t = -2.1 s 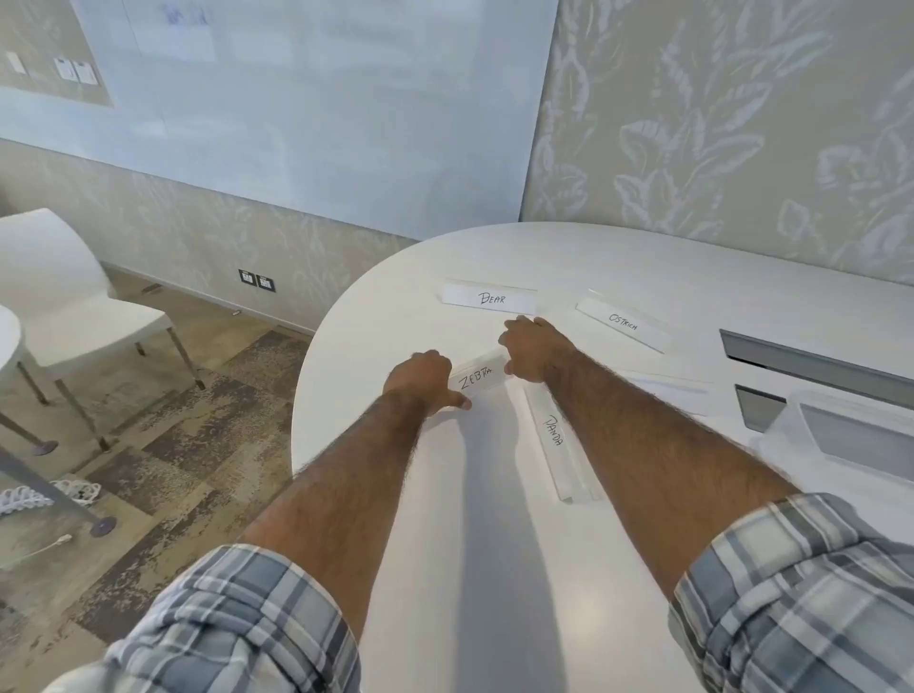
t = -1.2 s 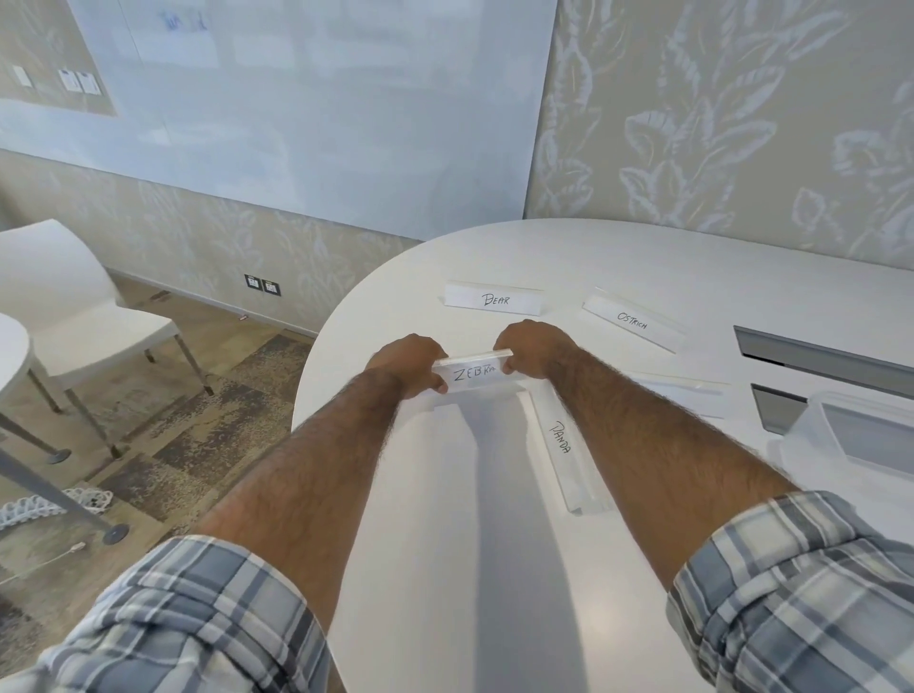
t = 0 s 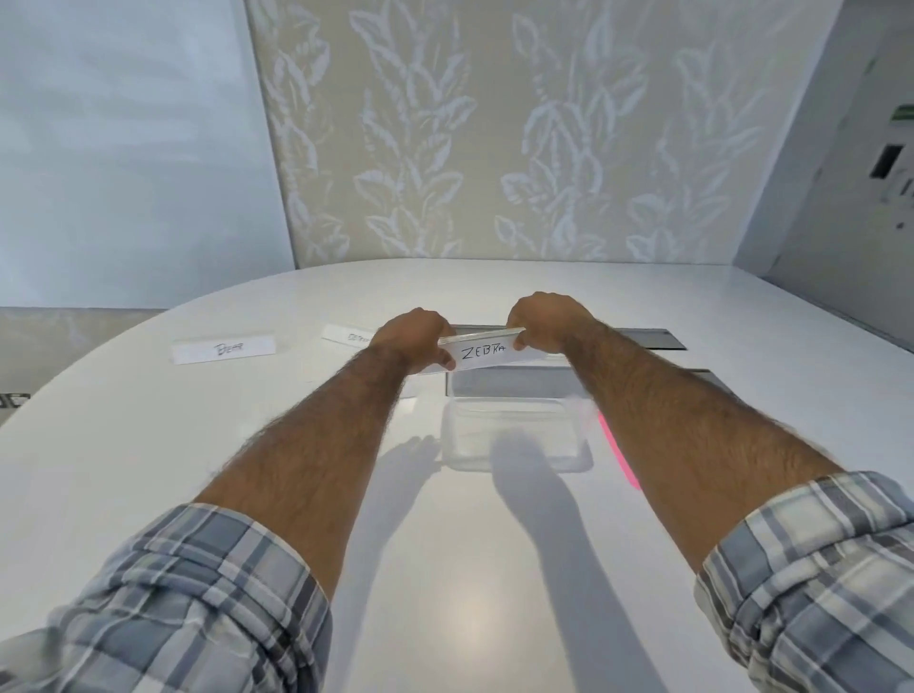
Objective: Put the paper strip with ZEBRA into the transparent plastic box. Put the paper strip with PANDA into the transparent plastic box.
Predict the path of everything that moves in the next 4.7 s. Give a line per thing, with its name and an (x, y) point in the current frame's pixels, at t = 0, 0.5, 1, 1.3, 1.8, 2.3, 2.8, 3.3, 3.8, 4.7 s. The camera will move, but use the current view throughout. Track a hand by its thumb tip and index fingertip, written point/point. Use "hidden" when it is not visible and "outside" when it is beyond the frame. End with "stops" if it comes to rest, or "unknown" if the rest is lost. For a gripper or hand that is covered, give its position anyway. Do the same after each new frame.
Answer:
ZEBRA paper strip: (483, 350) (526, 377) (519, 394) (516, 400) stops
left hand: (452, 369)/(456, 343) (493, 388)/(496, 358) (482, 399)/(491, 376) (483, 405)/(488, 382) (477, 405)/(480, 392) (476, 398)/(481, 391) (493, 379)/(491, 378) (364, 347)/(351, 361) (248, 394)/(284, 384) (240, 452)/(265, 425)
right hand: (524, 349)/(517, 331) (562, 374)/(557, 357) (556, 389)/(551, 374) (553, 395)/(548, 382) (551, 401)/(547, 389) (551, 402)/(546, 389) (551, 381)/(544, 376) (485, 349)/(485, 349) (303, 406)/(330, 397) (294, 482)/(309, 458)

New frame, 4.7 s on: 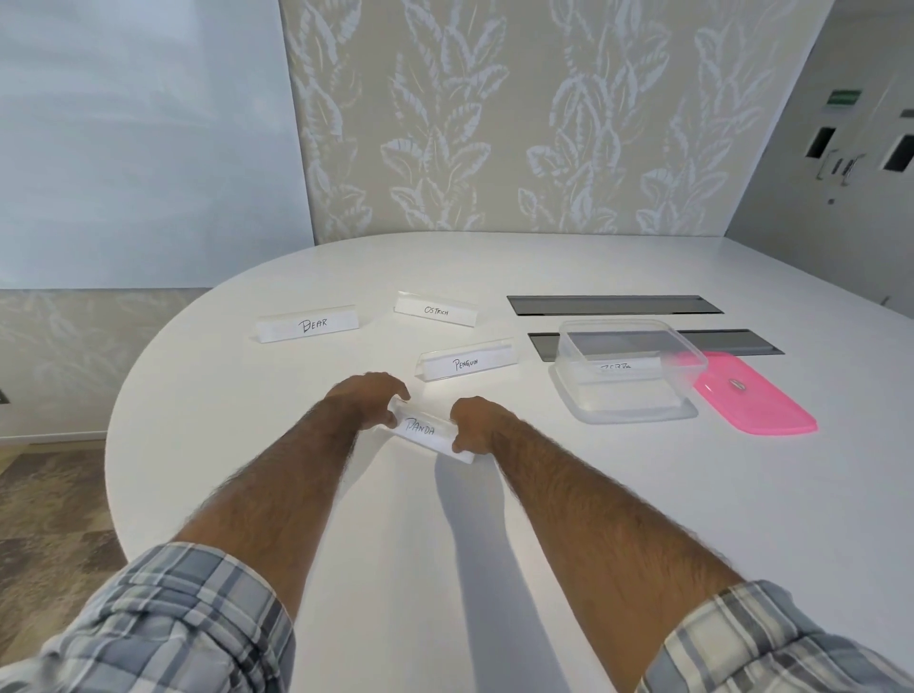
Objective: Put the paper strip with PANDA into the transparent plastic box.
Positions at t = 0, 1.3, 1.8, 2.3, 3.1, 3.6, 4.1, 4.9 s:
PANDA paper strip: (426, 430) (573, 336) (658, 322) (652, 346) (646, 372) (650, 382) (647, 385) (637, 386)
left hand: (392, 422)/(404, 396) (543, 339)/(546, 318) (625, 327)/(622, 308) (624, 350)/(616, 331) (611, 369)/(606, 361) (612, 388)/(606, 374) (611, 391)/(606, 376) (538, 331)/(527, 311)
right hand: (459, 445)/(461, 423) (623, 343)/(609, 319) (702, 326)/(675, 307) (684, 338)/(667, 330) (671, 364)/(661, 357) (668, 370)/(663, 364) (666, 377)/(661, 367) (604, 334)/(605, 323)

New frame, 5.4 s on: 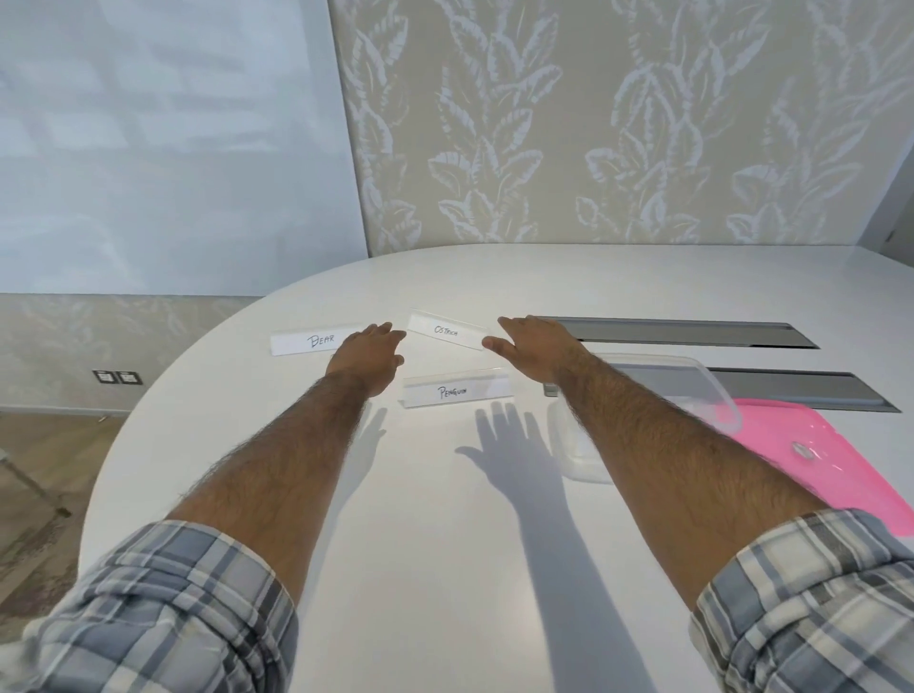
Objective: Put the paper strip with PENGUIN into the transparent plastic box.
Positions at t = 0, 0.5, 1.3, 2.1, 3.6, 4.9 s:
PENGUIN paper strip: (456, 390) (456, 390) (452, 390) (456, 374) (653, 368) (629, 404)
left hand: (397, 354)/(401, 328) (410, 372)/(418, 357) (426, 403)/(424, 385) (425, 383)/(427, 364) (609, 373)/(606, 343) (593, 405)/(594, 380)
right hand: (488, 340)/(504, 332) (470, 348)/(493, 346) (487, 393)/(483, 373) (499, 370)/(488, 351) (704, 370)/(687, 344) (676, 398)/(659, 380)

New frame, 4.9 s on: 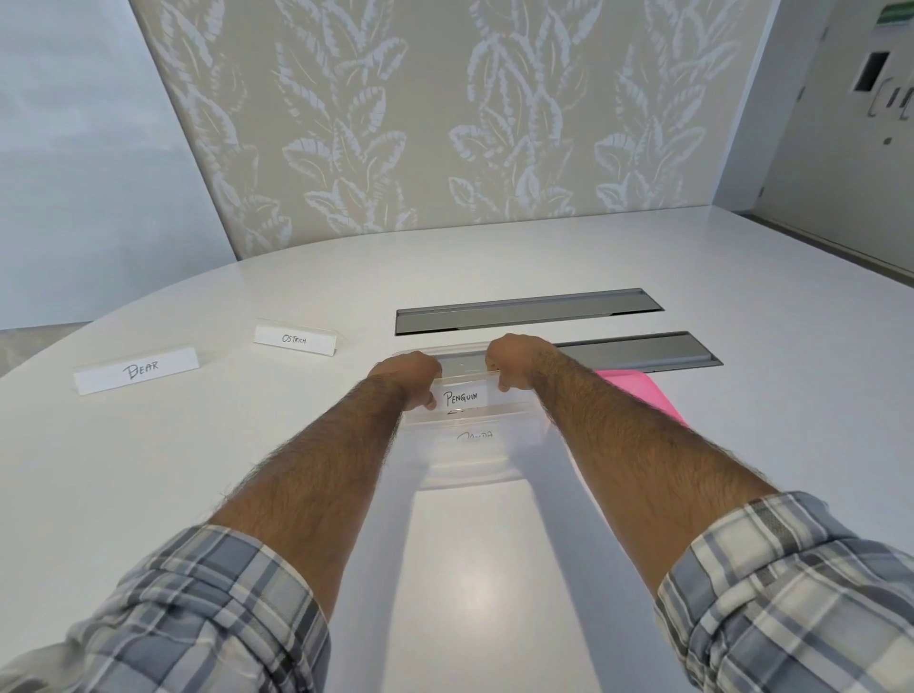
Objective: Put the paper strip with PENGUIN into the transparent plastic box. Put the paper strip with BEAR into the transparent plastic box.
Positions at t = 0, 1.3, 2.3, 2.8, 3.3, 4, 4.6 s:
left hand: (428, 404)/(433, 376) (355, 348)/(349, 324) (5, 378)/(2, 340) (13, 364)/(17, 332) (71, 363)/(79, 339) (96, 388)/(105, 366) (87, 375)/(98, 355)
right hand: (510, 384)/(496, 367) (435, 346)/(451, 315) (146, 354)/(184, 315) (119, 338)/(148, 313) (151, 339)/(167, 308) (174, 363)/(176, 349) (175, 347)/(173, 336)

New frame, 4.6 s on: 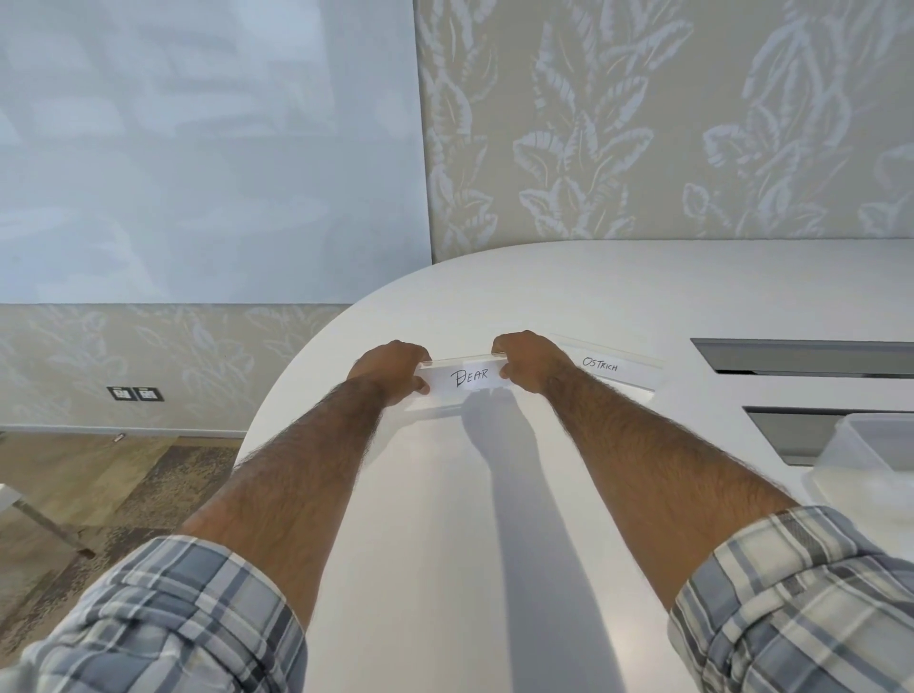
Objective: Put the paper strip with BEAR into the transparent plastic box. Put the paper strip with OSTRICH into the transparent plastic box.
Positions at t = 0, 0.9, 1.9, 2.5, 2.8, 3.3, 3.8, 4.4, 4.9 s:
BEAR paper strip: (467, 376) (777, 371) outside outside outside outside outside outside hidden
left hand: (425, 388)/(427, 365) (704, 394)/(692, 355) outside outside outside outside outside outside (822, 397)/(771, 324)
right hand: (513, 366)/(501, 352) (825, 359)/(797, 331) outside outside outside outside outside outside outside

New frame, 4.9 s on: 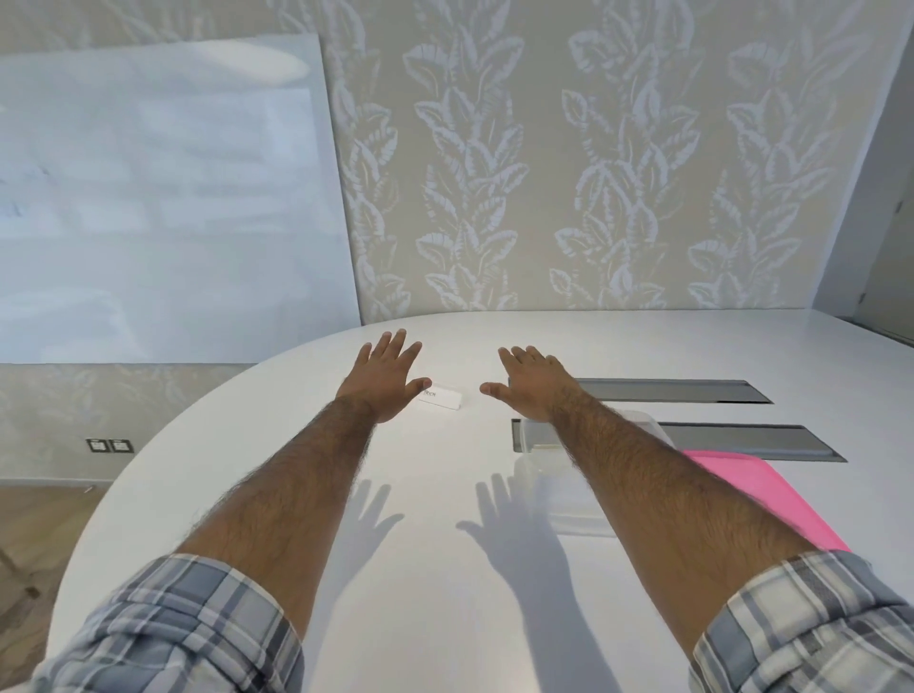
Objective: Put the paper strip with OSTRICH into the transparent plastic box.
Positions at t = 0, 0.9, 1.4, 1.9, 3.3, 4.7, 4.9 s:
OSTRICH paper strip: (436, 394) (436, 394) (436, 394) (423, 394) (438, 371) (598, 418) (599, 426)
left hand: (425, 376)/(415, 340) (379, 360)/(384, 333) (398, 379)/(404, 352) (397, 392)/(409, 379) (402, 378)/(416, 360) (552, 424)/(552, 401) (554, 429)/(553, 407)
right hand: (486, 384)/(506, 349) (424, 373)/(455, 352) (439, 375)/(462, 367) (449, 397)/(453, 388) (485, 378)/(484, 357) (647, 420)/(633, 398) (648, 426)/(634, 406)

